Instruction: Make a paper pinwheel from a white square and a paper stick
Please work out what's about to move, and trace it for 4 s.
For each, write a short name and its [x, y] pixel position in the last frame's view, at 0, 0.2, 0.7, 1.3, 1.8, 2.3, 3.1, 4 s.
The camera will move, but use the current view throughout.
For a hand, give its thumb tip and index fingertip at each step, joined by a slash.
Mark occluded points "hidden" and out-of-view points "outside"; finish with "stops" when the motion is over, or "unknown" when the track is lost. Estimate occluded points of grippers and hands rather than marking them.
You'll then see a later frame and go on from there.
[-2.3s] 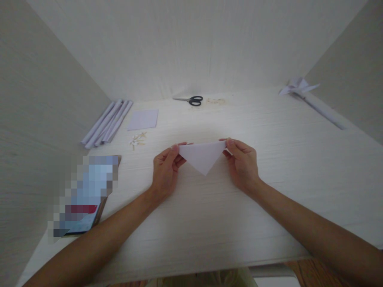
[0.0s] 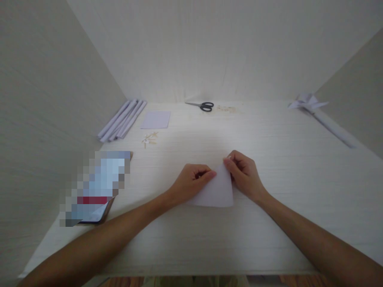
white paper square: [218, 189] [218, 188] [217, 188] [226, 179] [233, 174] [225, 173] stops
right hand: [224, 159]/[229, 169] [223, 158]/[229, 168] [223, 159]/[226, 168] [233, 150]/[237, 160] [239, 146]/[244, 153] [217, 165]/[221, 163] [228, 153]/[229, 155] [231, 149]/[229, 155]

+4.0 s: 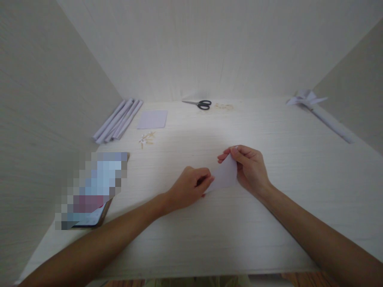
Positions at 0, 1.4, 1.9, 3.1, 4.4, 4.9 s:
white paper square: [225, 175] [211, 188] [213, 189] [224, 180] [203, 162] [208, 194]
left hand: [214, 178]/[205, 188] [214, 170]/[207, 184] [216, 173]/[206, 187] [217, 172]/[210, 182] [193, 148]/[190, 153] [212, 163]/[204, 173]
right hand: [229, 148]/[227, 154] [207, 168]/[210, 169] [215, 162]/[211, 169] [225, 150]/[236, 164] [223, 152]/[227, 163] [206, 173]/[213, 186]

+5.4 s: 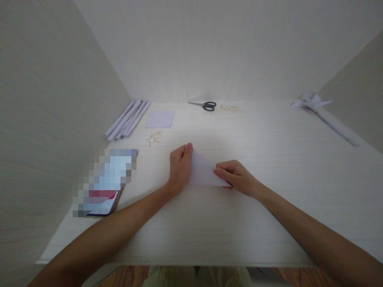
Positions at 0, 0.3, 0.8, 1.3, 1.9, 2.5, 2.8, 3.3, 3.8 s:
white paper square: [203, 174] [198, 169] [200, 171] [209, 184] [214, 182] [213, 187] [210, 185] [215, 173] [210, 169]
left hand: [189, 143]/[185, 158] [182, 142]/[179, 159] [177, 143]/[177, 159] [201, 152]/[194, 168] [187, 142]/[194, 154] [204, 152]/[202, 164] [202, 151]/[199, 163] [208, 154]/[218, 156] [204, 149]/[209, 153]
right hand: [211, 170]/[226, 181] [215, 170]/[227, 183] [223, 175]/[239, 189] [210, 174]/[223, 183] [217, 173]/[231, 184] [213, 176]/[229, 184] [211, 175]/[226, 182] [219, 162]/[223, 173] [215, 188]/[212, 157]

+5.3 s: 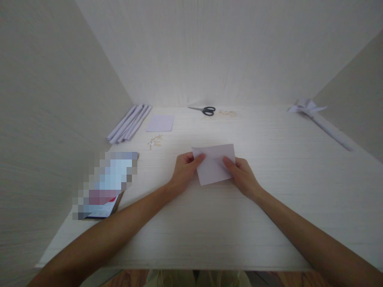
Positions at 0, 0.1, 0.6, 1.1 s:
white paper square: [214, 163] [214, 163] [209, 164] [207, 169]
right hand: [223, 158]/[219, 168] [223, 156]/[217, 166] [225, 160]/[216, 164] [222, 175]/[210, 174]

